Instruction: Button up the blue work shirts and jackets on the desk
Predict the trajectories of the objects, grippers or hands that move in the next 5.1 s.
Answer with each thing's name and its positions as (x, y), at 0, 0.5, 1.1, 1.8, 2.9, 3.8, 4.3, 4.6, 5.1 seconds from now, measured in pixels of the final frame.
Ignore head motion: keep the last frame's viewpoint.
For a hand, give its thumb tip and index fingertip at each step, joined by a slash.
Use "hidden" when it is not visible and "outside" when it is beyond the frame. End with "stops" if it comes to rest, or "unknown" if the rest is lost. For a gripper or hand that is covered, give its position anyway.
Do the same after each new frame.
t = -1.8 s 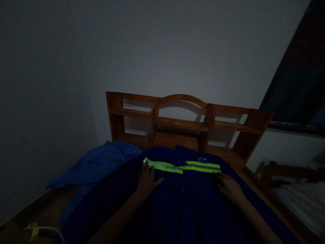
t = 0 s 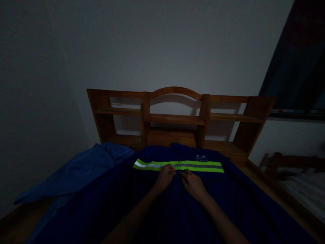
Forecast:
dark blue work jacket with reflective stripes: (177, 194) (178, 201) (179, 204) (181, 204) stops
left hand: (175, 174)/(175, 172) (178, 171)/(176, 170) (179, 174)/(182, 171) (182, 173)/(182, 173) (181, 177)/(179, 173) (184, 180)/(180, 173) (181, 179)/(182, 174) stops
right hand: (184, 178)/(179, 173) (185, 172)/(182, 169) (186, 175)/(181, 172) (186, 174)/(185, 174) (185, 177)/(185, 176) stops

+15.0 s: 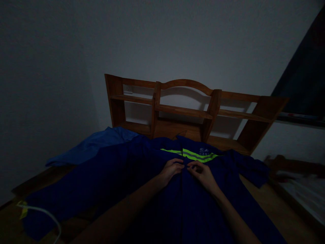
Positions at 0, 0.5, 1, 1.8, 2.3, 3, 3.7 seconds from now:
left hand: (184, 167)/(183, 162) (185, 167)/(184, 162) (186, 167)/(185, 163) (191, 171)/(188, 163) (190, 171)/(188, 164) (189, 168)/(187, 165) (189, 168)/(188, 166)

